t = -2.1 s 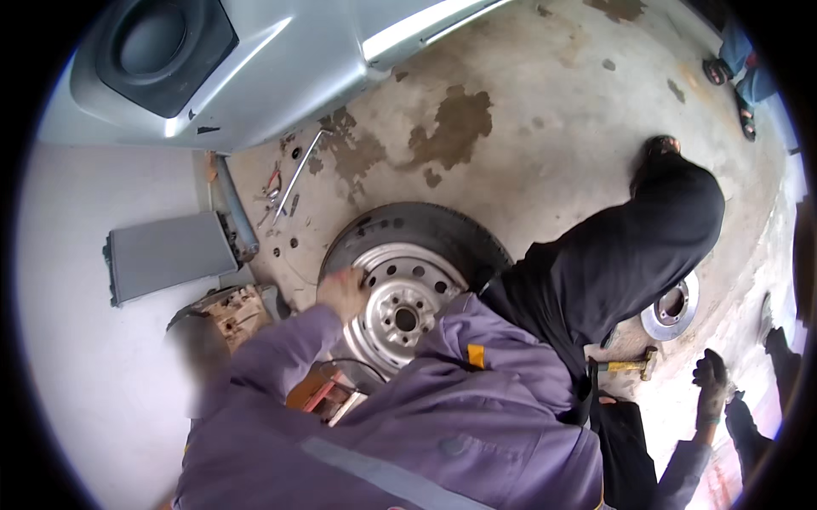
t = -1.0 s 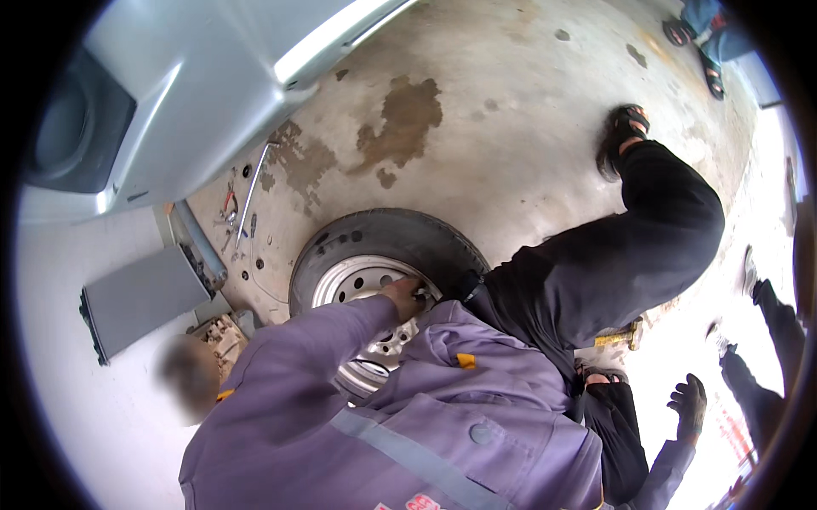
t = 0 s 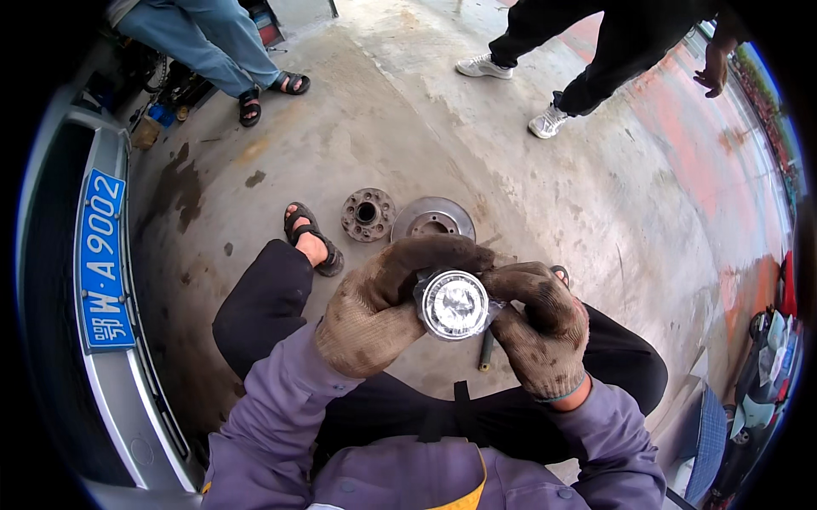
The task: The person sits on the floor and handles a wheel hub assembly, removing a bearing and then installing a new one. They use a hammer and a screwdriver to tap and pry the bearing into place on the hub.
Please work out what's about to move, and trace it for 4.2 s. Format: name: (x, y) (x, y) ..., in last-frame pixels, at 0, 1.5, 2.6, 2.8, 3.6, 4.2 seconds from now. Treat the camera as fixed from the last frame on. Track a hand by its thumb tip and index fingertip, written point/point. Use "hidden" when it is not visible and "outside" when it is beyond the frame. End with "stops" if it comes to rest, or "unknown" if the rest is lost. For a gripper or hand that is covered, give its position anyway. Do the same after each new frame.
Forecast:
small tapered roller bearing: (454, 305) (456, 298) (457, 280) (464, 285) (446, 255) (476, 258)
steel bearing outer ring: (454, 305) (451, 288) (455, 273) (462, 279) (444, 250) hidden
clear plastic wrapper: (457, 305) (463, 311) (468, 275) (470, 282) (488, 271) (479, 250)
left hand: (454, 308)/(467, 248) (425, 281)/(443, 259) (433, 259)/(435, 219) (438, 268)/(443, 235) (421, 250)/(417, 226) (447, 256)/(460, 230)
right hand: (489, 314)/(489, 282) (458, 314)/(463, 261) (484, 272)/(476, 268) (485, 269)/(482, 268) (517, 271)/(523, 262) (515, 249)/(462, 236)

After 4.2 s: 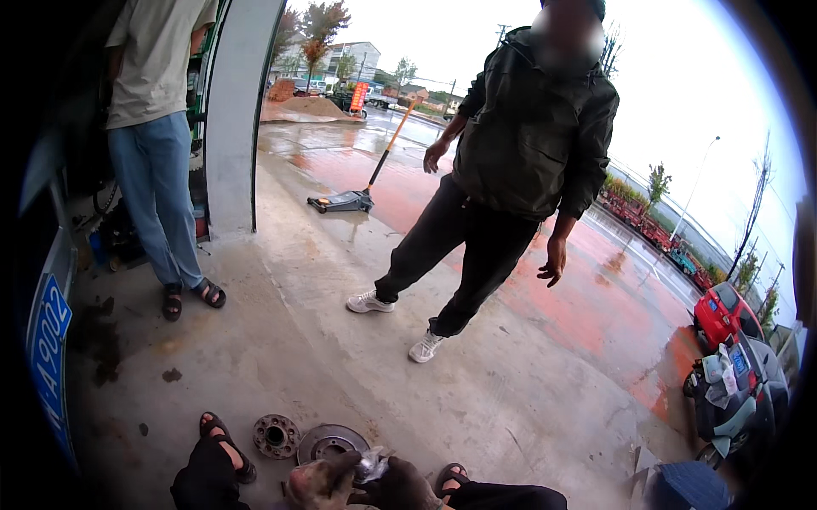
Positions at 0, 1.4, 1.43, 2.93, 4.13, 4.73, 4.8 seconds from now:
small tapered roller bearing: (370, 469) outside outside hidden (374, 486) (367, 487) (366, 484)
steel bearing outer ring: hidden (415, 458) (417, 458) hidden (388, 474) (371, 477) (370, 475)
clear plastic wrapper: (373, 464) (253, 439) (254, 447) outside stops
left hand: (349, 470)/(355, 453) (253, 434)/(252, 429) (253, 439)/(251, 436) outside (377, 500)/(380, 458) (376, 498)/(374, 466) (376, 495)/(372, 467)
right hand: (397, 460)/(357, 456) (430, 449)/(408, 441) (434, 449)/(411, 441) (375, 454)/(364, 449) outside/(400, 466) (384, 505)/(375, 476) (385, 504)/(372, 473)

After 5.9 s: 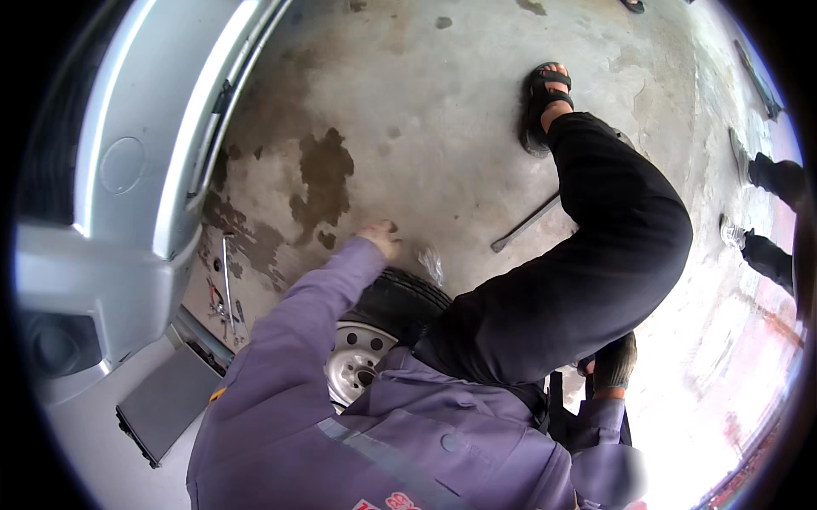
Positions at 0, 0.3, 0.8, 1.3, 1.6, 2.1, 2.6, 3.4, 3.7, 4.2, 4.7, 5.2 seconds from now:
small tapered roller bearing: hidden hidden (592, 407) (639, 337) (489, 127) (379, 156) (422, 154) stops
steel bearing outer ring: hidden hidden (596, 408) (639, 337) (489, 127) (379, 156) (422, 154) stops
clear plastic wrapper: (431, 265) (442, 268) (553, 333) (680, 314) (506, 104) (384, 152) (423, 152) stops
red and white bearing box: hidden hidden hidden hidden hidden hidden hidden (413, 357) (381, 216) (695, 339) (681, 344) (692, 318)
left hand: (400, 239)/(393, 228) (446, 255)/(442, 246) (487, 287)/(525, 247) (604, 392)/(672, 271) (494, 151)/(512, 108) (420, 165)/(404, 162) (342, 252)/(324, 241) (383, 379)/(374, 369) (391, 267)/(366, 222) (677, 339)/(731, 332) (652, 347)/(712, 320) (670, 338)/(717, 295)
right hand: (605, 329)/(612, 322) (611, 325)/(614, 325) (602, 433)/(677, 322) (637, 339)/(683, 279) (697, 309)/(717, 264) (725, 328)/(726, 315) (676, 253)/(671, 244) (656, 261)/(648, 246) (688, 265)/(675, 247) (697, 347)/(704, 298) (692, 353)/(692, 312) (704, 346)/(721, 322)

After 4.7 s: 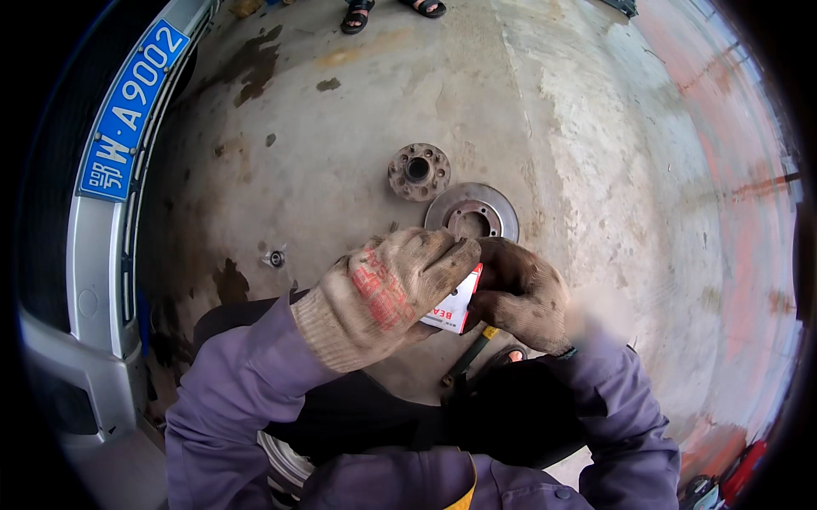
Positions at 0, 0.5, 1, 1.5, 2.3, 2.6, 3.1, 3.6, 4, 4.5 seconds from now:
red and white bearing box: (452, 298) (440, 262) (449, 280) (434, 277) (424, 263) (418, 265) (425, 266) (377, 210) (376, 277) (406, 307)
bearing in red-printed plastic: hidden hidden hidden hidden hidden hidden (461, 271) (457, 241) (462, 218) (444, 239)
left hand: (422, 321)/(471, 246) (437, 299)/(454, 216) (446, 320)/(516, 239) (434, 334)/(486, 230) (405, 320)/(437, 204) (406, 326)/(444, 218) (391, 325)/(417, 212) (357, 284)/(354, 158) (372, 258)/(393, 213) (409, 258)/(428, 240)
right hand: (476, 298)/(454, 256) (501, 279)/(494, 236) (478, 246)/(432, 253) (459, 256)/(418, 247) (463, 266)/(433, 262) (455, 267)/(430, 264) (465, 273)/(443, 266) (485, 255)/(445, 228) (475, 250)/(450, 226) (457, 280)/(440, 249)

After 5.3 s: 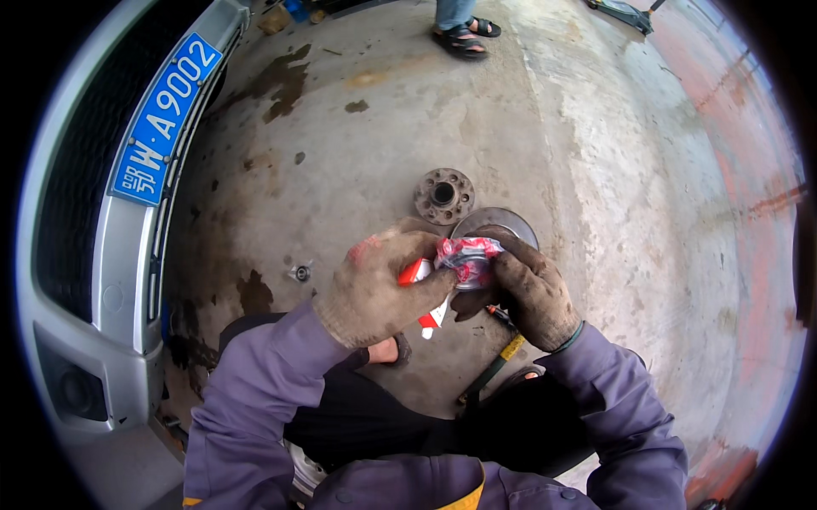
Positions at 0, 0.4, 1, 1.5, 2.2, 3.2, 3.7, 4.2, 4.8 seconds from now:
red and white bearing box: (426, 298) (427, 313) (445, 297) (464, 285) (329, 275) (302, 294) (312, 342) (325, 320) (325, 320)
bearing in red-printed plastic: (468, 261) (464, 260) (437, 250) (282, 241) (308, 280) stops
left hand: (448, 278)/(450, 246) (450, 267)/(457, 254) (426, 261)/(428, 238) (285, 240)/(289, 231) (310, 282)/(313, 276) (309, 303)/(301, 308) (317, 356)/(306, 345) (351, 278)/(346, 259) (446, 222)/(417, 184)
right hand: (498, 261)/(471, 244) (495, 262)/(467, 244) (467, 284)/(459, 269) (497, 271)/(490, 264) (349, 267)/(349, 254) (524, 235)/(522, 228) (556, 250)/(551, 249) (562, 265)/(553, 260) (539, 286)/(533, 277)

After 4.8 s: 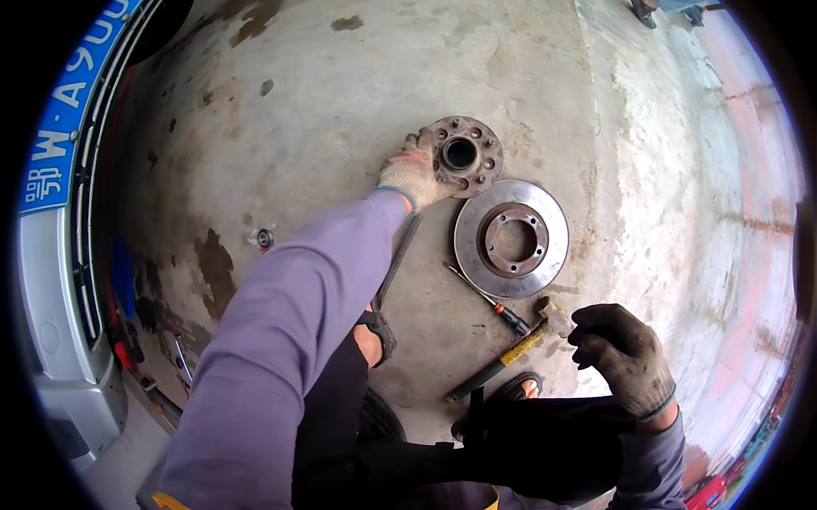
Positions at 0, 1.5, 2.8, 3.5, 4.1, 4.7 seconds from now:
rusty wheel hub: (460, 156) (421, 269) (436, 278) (430, 275) (425, 279) (502, 322)
left hand: (457, 190)/(422, 131) (359, 252)/(411, 256) (390, 254)/(441, 282) (393, 322)/(411, 276) (403, 316)/(416, 273) (443, 388)/(447, 283)
right hand: (589, 346)/(580, 324) (450, 353)/(495, 269) (491, 343)/(500, 278) (505, 347)/(503, 280) (503, 360)/(499, 286) (500, 325)/(495, 262)

